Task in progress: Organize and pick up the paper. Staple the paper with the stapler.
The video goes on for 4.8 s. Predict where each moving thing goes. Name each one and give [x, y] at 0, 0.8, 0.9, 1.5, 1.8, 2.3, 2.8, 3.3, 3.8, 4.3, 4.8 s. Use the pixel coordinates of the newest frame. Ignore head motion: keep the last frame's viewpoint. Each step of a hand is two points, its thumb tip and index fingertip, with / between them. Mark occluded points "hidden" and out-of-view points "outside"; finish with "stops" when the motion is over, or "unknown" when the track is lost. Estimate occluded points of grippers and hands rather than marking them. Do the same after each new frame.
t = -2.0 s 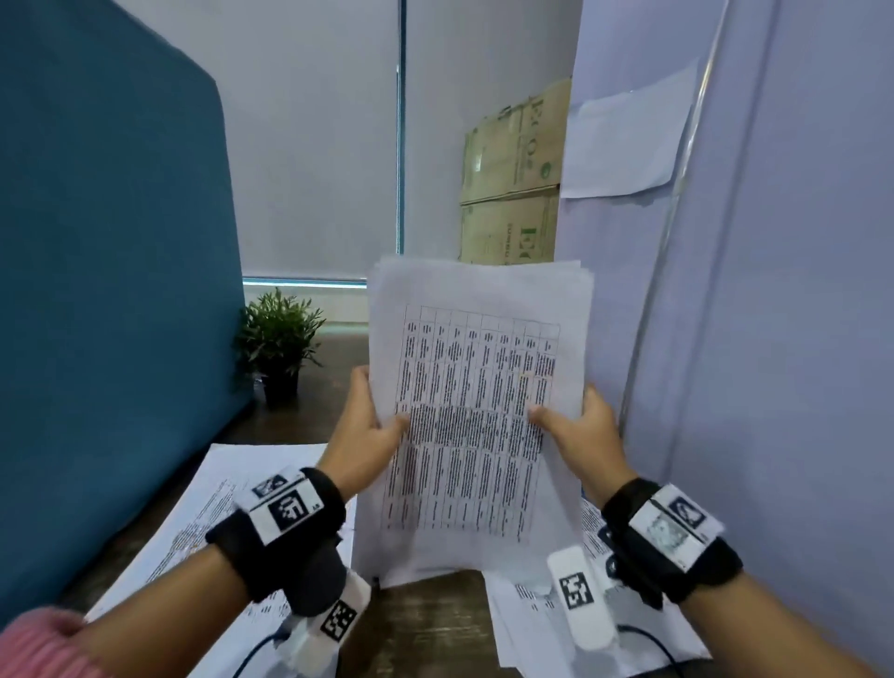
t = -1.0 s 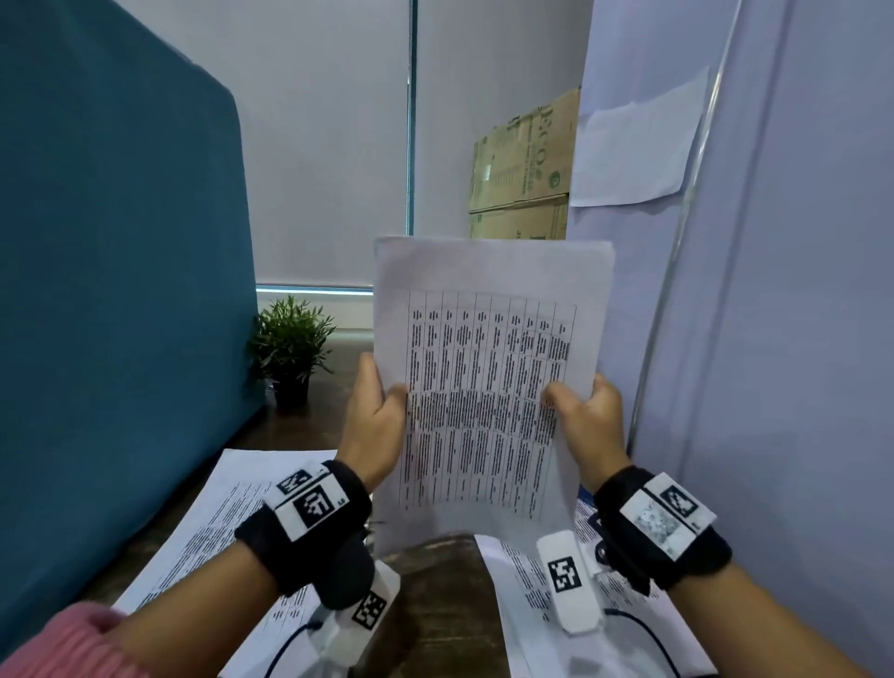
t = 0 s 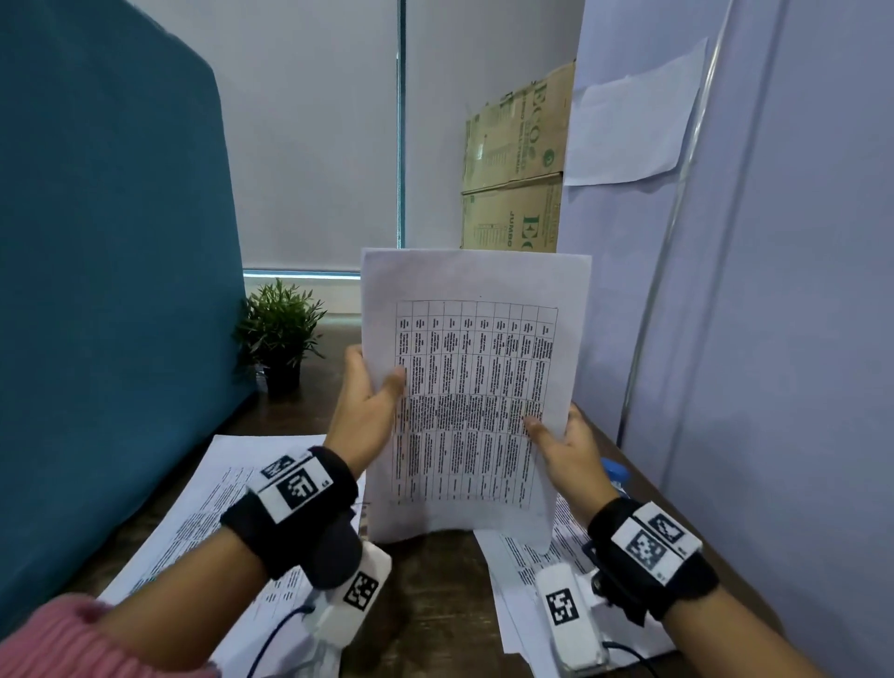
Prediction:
stack of printed paper: [471, 401] [468, 394] [467, 392] [447, 387] [436, 389] [429, 387] [445, 404] [452, 400] [459, 403] [455, 403] [430, 379]
blue stapler: [615, 474] [568, 458] [565, 458] [630, 191] [494, 198] [370, 210] [373, 204] [436, 192] [617, 355] [605, 519] [612, 518]
left hand: [400, 363]/[388, 349] [392, 358]/[392, 346] [391, 357]/[391, 346] [391, 358]/[392, 340] [394, 361]/[392, 338] [397, 363]/[397, 340] [407, 369]/[404, 346] [404, 366]/[405, 342] [399, 363]/[396, 333] [397, 361]/[394, 330] [368, 326]/[365, 299]
right hand: [526, 414]/[532, 393] [567, 474]/[588, 471] [571, 478]/[585, 469] [638, 137]/[652, 138] [485, 162]/[497, 174] [371, 172]/[391, 208] [369, 158]/[382, 203] [442, 144]/[445, 149] [591, 326]/[631, 320] [565, 512]/[601, 490] [524, 470]/[510, 443]

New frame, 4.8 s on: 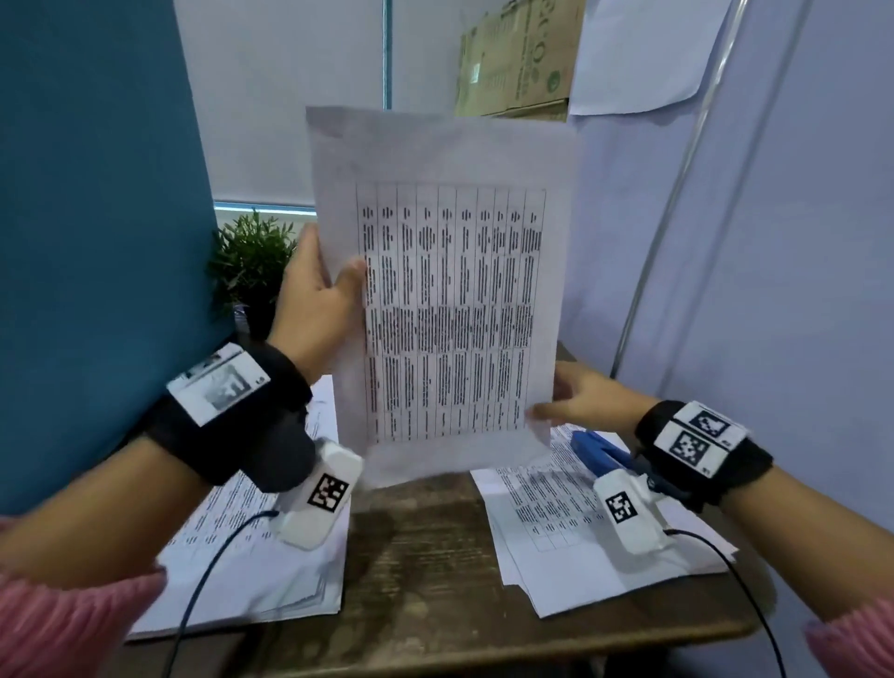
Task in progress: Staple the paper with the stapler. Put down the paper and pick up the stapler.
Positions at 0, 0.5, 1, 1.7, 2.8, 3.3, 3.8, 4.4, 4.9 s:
stack of printed paper: [447, 308] [251, 369] [223, 475] [269, 431] stops
blue stapler: [609, 457] [609, 457] [609, 457] hidden [538, 435] [502, 434] [496, 440] [496, 447] [467, 433]
left hand: [362, 253]/[358, 222] [184, 291]/[162, 281] [175, 429]/[169, 423] [362, 413]/[370, 400] [578, 655]/[593, 626] [452, 489]/[472, 452] [438, 514]/[479, 487] stops
right hand: [524, 413]/[510, 386] [344, 460]/[376, 430] [290, 556]/[319, 522] [455, 424]/[465, 424] [509, 411]/[512, 431] [486, 437]/[491, 432] [475, 449]/[483, 440] [468, 450]/[479, 441] [471, 444]/[480, 431]

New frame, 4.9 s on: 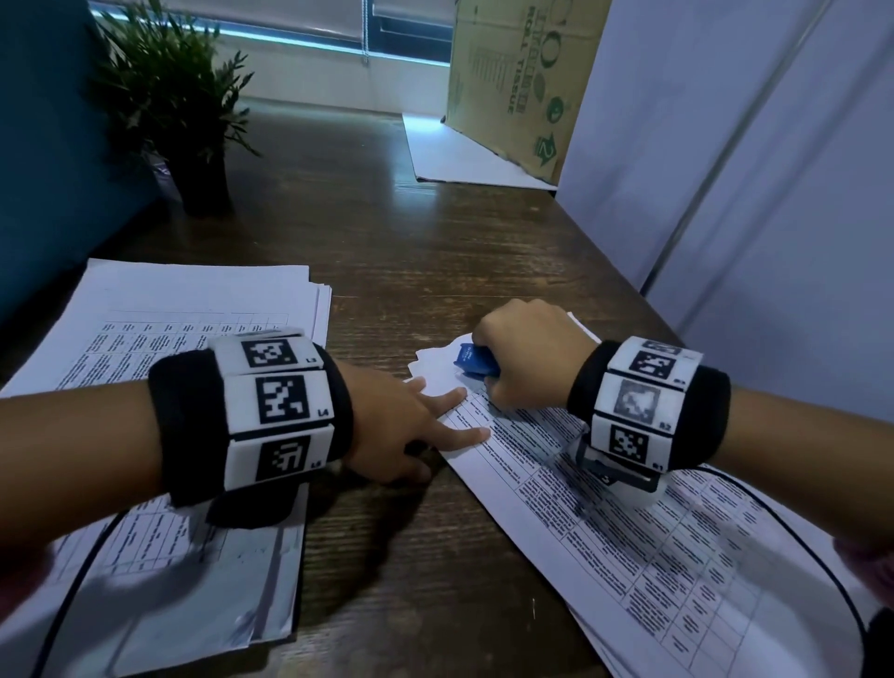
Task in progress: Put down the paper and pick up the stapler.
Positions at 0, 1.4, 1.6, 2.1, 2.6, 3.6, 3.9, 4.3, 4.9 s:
blue stapler: [482, 363] [467, 363] [490, 360] [551, 355] [554, 360] [558, 371] stops
right hand: [483, 372]/[498, 358] [473, 374]/[473, 363] [483, 374]/[498, 360] [532, 359]/[514, 327] [450, 362]/[467, 363] [467, 351]/[472, 357] [466, 356]/[467, 362] [457, 357]/[457, 357] [499, 350]/[499, 353]

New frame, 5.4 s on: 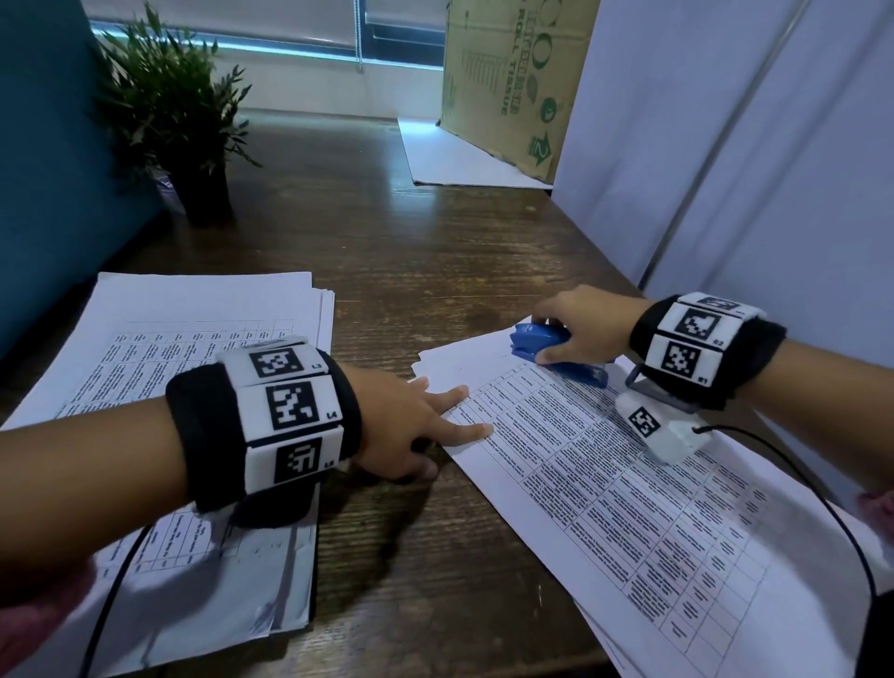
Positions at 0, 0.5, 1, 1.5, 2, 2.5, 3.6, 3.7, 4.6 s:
blue stapler: [555, 352] [506, 365] [501, 373] [489, 370] [494, 378] [480, 370] [513, 374] [536, 358] hidden
left hand: [440, 468]/[496, 428] [440, 464]/[493, 428] [456, 442]/[493, 423] stops
right hand: [533, 357]/[542, 339] [477, 366]/[493, 361] [466, 370]/[487, 365] [470, 371]/[480, 359] [464, 370]/[478, 361] [465, 369]/[472, 357] [480, 365]/[503, 359] [504, 352]/[522, 348] [445, 366]/[436, 355]

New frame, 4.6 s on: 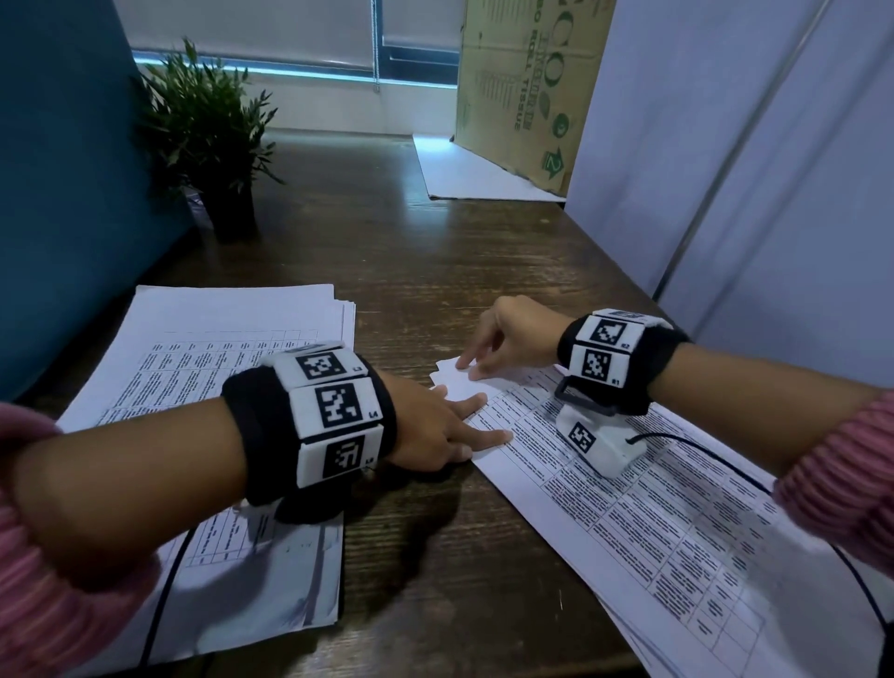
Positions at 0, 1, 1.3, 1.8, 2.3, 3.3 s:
right hand: [463, 375]/[454, 365] [530, 364]/[519, 356] [527, 371]/[520, 368] [535, 356]/[535, 369] [522, 362]/[521, 369] [524, 367]/[518, 368]

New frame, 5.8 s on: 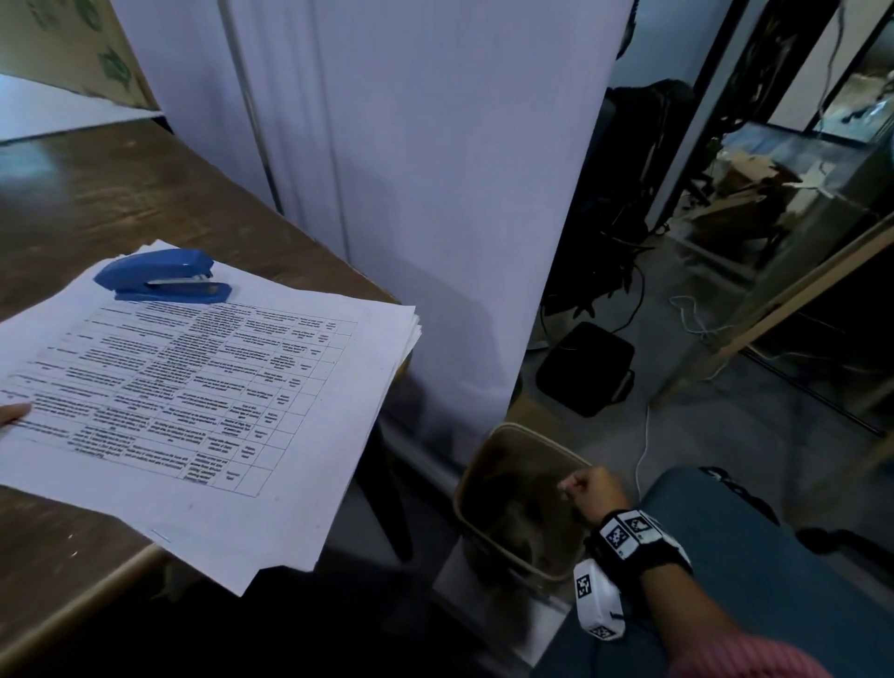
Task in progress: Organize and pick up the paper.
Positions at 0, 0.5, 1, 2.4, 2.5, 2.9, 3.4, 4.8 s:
blue stapler: [163, 277] [163, 277] [163, 277] [163, 271] [187, 243] [237, 255] [116, 230] hidden
stack of printed paper: [189, 384] [189, 384] [189, 384] [171, 366] [146, 361] outside outside outside

